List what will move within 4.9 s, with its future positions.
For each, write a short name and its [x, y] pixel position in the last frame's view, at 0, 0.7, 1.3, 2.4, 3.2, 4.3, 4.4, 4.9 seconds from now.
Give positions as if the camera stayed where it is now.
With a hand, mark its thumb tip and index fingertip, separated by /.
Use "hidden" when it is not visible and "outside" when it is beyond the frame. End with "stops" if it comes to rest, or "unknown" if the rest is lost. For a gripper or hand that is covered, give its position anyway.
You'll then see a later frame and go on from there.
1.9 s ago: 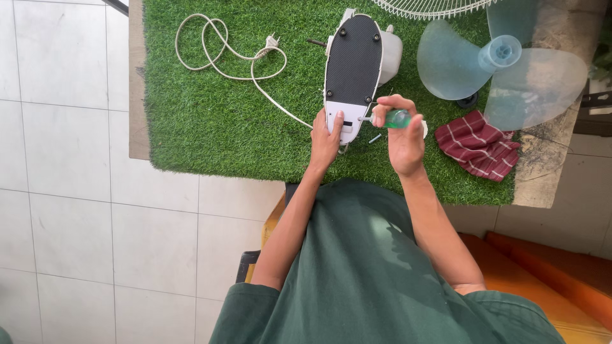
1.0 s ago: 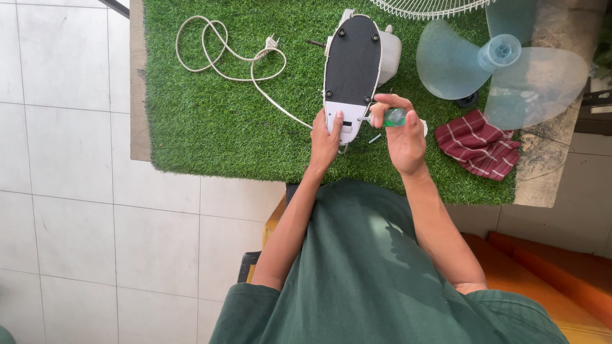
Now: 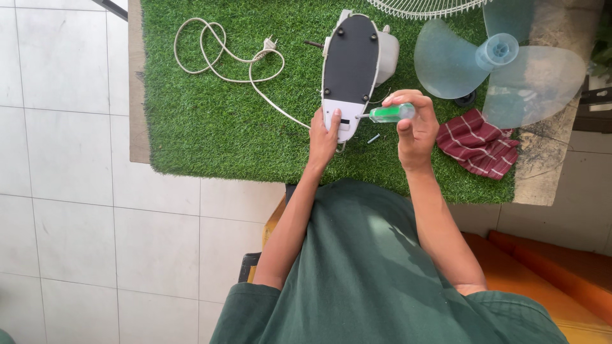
green-handled screwdriver: [384, 115] [415, 113] [413, 138] [408, 141] [412, 139] [402, 130] stops
right hand: [401, 123]/[397, 102] [433, 115]/[451, 99] [436, 137]/[443, 130] [429, 138]/[436, 132] [436, 137]/[444, 131] [434, 122]/[441, 111] [432, 122]/[439, 111] [428, 123]/[435, 111]

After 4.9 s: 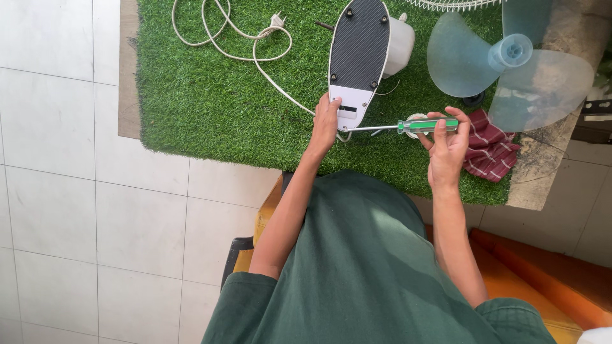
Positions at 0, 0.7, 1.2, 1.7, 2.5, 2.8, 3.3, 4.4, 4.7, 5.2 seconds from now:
green-handled screwdriver: [409, 126] [408, 126] [408, 126] [408, 125] [410, 123] [411, 123] [412, 122] [422, 121] stops
left hand: [337, 100]/[335, 92] [337, 99]/[336, 92] [337, 98]/[336, 91] [337, 99]/[335, 92] [337, 99]/[337, 93] [337, 103]/[339, 94] [339, 111]/[333, 93] [348, 122]/[333, 92] stops
right hand: [441, 121]/[448, 111] [441, 121]/[449, 110] [442, 121]/[448, 110] [442, 120]/[448, 110] [444, 120]/[451, 111] [445, 120]/[453, 111] [444, 119]/[452, 111] [457, 119]/[466, 109] stops

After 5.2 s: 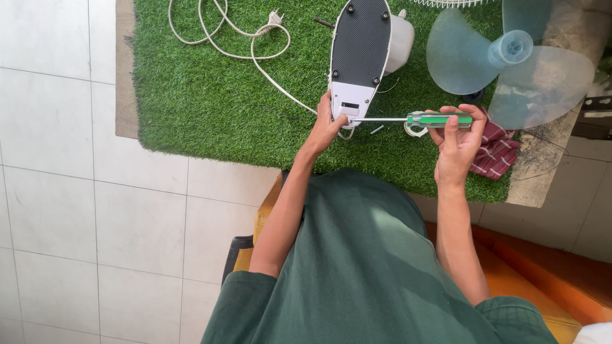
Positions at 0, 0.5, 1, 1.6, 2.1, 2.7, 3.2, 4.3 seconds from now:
green-handled screwdriver: [418, 119] [419, 121] [420, 124] [419, 124] [419, 125] [400, 126] [388, 130] [377, 154]
left hand: [347, 122]/[332, 90] [348, 122]/[332, 90] [346, 120]/[333, 90] [346, 118]/[333, 89] [343, 115]/[333, 91] [342, 105]/[337, 90] [338, 102]/[342, 94] [344, 80]/[340, 93]
right hand: [453, 118]/[462, 107] [454, 118]/[463, 108] [454, 121]/[463, 111] [453, 121]/[461, 111] [450, 123]/[460, 112] [406, 131]/[426, 112] [414, 136]/[396, 106] [377, 167]/[363, 146]

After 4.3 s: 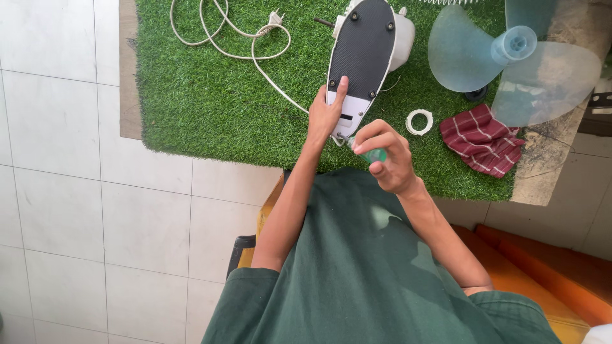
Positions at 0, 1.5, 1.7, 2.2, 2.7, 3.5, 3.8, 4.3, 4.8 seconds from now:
left hand: [343, 80]/[340, 93] [331, 84]/[340, 84] [326, 84]/[337, 81] [325, 86]/[328, 81] stops
right hand: [373, 168]/[360, 146] [404, 185]/[375, 143] [400, 167]/[364, 153] [372, 180]/[390, 151] [414, 158]/[379, 143] [374, 180]/[388, 149] [395, 173]/[370, 154] [376, 183]/[385, 153] [391, 174]/[380, 152]

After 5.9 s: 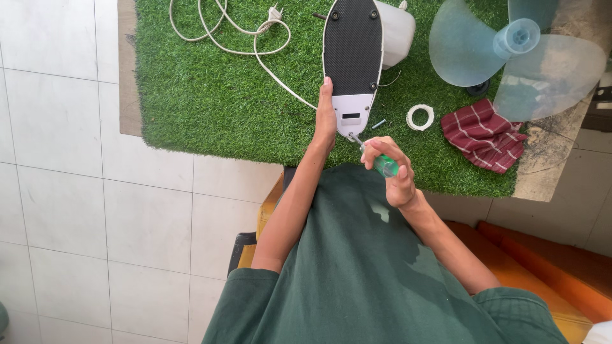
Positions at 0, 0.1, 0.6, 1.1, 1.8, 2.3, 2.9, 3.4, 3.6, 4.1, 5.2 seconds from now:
green-handled screwdriver: [381, 161] [378, 163] [375, 160] [369, 159] [365, 161] [374, 168] [359, 169] [380, 168] [409, 173] [454, 129] [432, 125]
white fan body with black base: [355, 61] [354, 61] [353, 62] [353, 62] [352, 62] [353, 62] [353, 64] [344, 62] stops
left hand: [325, 82]/[333, 77] [325, 82]/[332, 77] [324, 83]/[331, 79] [324, 82]/[333, 78] [323, 82]/[333, 77] [325, 82]/[336, 79] [324, 84]/[335, 81] [317, 82]/[323, 77] [316, 81]/[324, 79] [317, 81]/[325, 80] [316, 83]/[320, 82]
right hand: [404, 166]/[370, 145] [399, 172]/[370, 157] [368, 181]/[391, 151] [381, 179]/[373, 159] [357, 187]/[384, 161] [366, 188]/[382, 163] [352, 199]/[351, 171] [373, 188]/[385, 170] [404, 192]/[420, 173] [483, 142]/[489, 135] [459, 135]/[463, 128]

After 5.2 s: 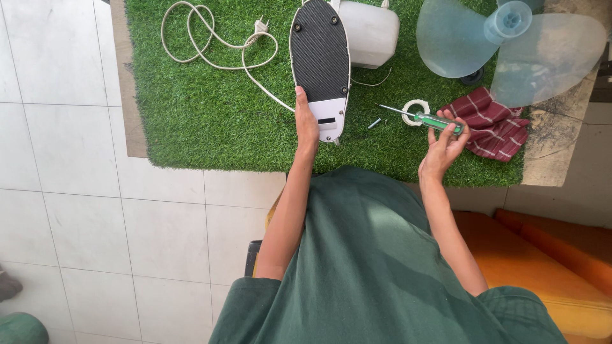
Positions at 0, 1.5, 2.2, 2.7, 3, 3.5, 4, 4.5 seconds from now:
green-handled screwdriver: [425, 118] [424, 122] [425, 121] [426, 122] [433, 119] [422, 117] [378, 117] [380, 120]
left hand: [299, 91]/[306, 88] [300, 91]/[313, 93] [300, 92]/[313, 93] [300, 91]/[313, 94] [300, 91]/[319, 90] [302, 90]/[324, 90] [308, 90]/[321, 85] [307, 89]/[324, 83]
right hand: [453, 126]/[457, 119] [456, 128]/[458, 121] [456, 128]/[459, 120] [460, 129]/[460, 122] [471, 128]/[471, 119] [471, 120]/[471, 106] [414, 116]/[420, 100] [416, 116]/[422, 102]

